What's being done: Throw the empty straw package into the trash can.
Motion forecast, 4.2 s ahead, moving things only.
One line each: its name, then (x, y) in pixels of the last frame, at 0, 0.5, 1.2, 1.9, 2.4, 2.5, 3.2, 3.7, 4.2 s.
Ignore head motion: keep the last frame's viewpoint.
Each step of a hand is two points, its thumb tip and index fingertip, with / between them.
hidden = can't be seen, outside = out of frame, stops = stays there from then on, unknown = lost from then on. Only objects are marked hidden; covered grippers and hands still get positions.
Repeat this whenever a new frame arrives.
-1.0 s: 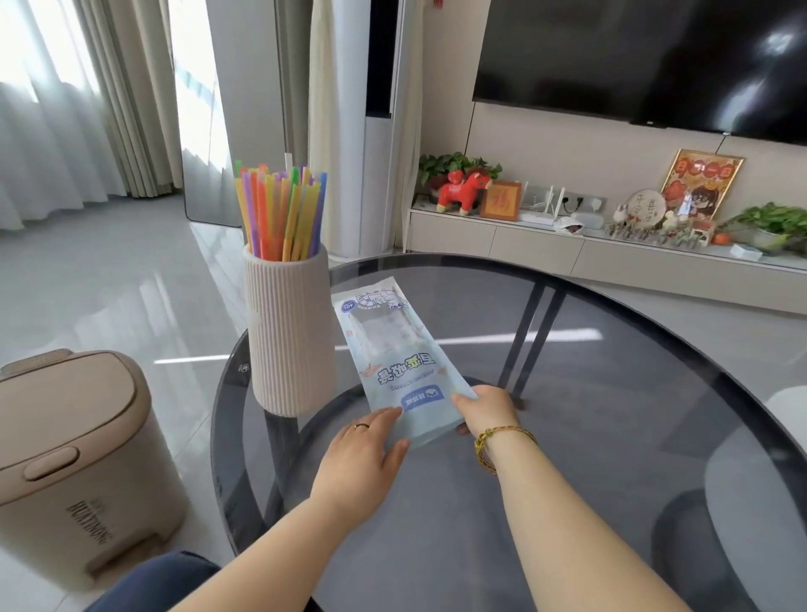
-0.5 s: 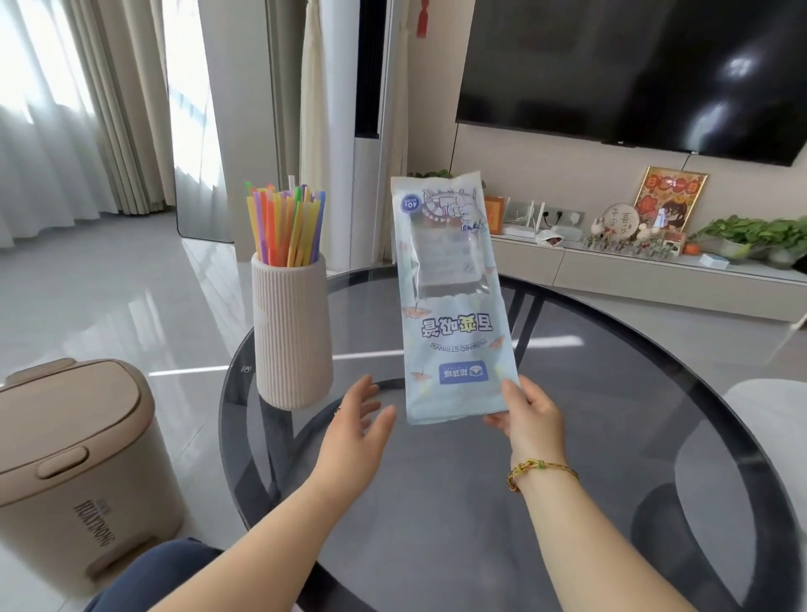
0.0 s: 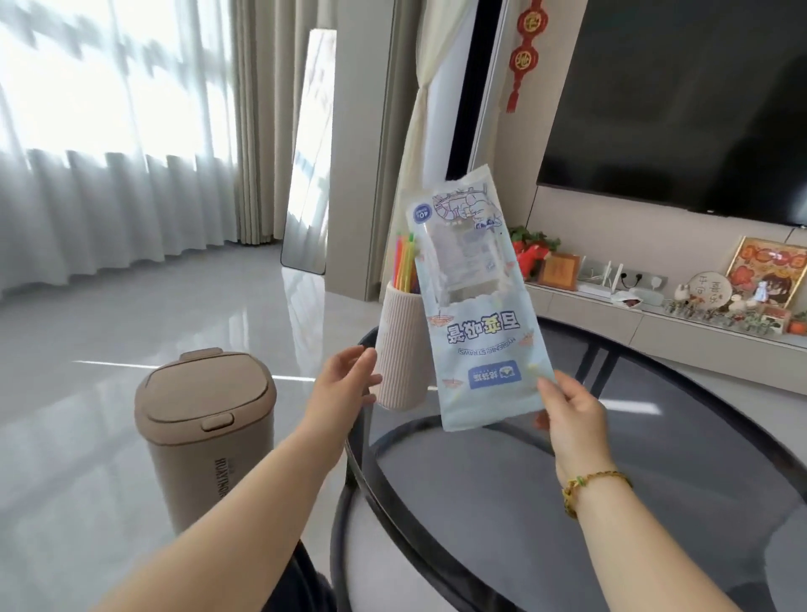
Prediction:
empty light blue straw package: (478, 304) (376, 316) (162, 371) (204, 417) (204, 394) (202, 390) (195, 387) stops
left hand: (370, 344)/(370, 344) (352, 335)/(361, 338) (128, 379)/(135, 381) (186, 435)/(188, 438) (193, 410)/(208, 409) (193, 404)/(214, 404) (218, 390)/(230, 382) (385, 423)/(376, 400) (399, 426)/(402, 410)
right hand: (537, 377)/(525, 366) (487, 382)/(473, 376) (291, 368)/(289, 366) (279, 418)/(275, 414) (269, 396)/(275, 394) (269, 389)/(274, 390) (280, 383)/(270, 382) (425, 447)/(423, 429) (452, 445)/(451, 432)

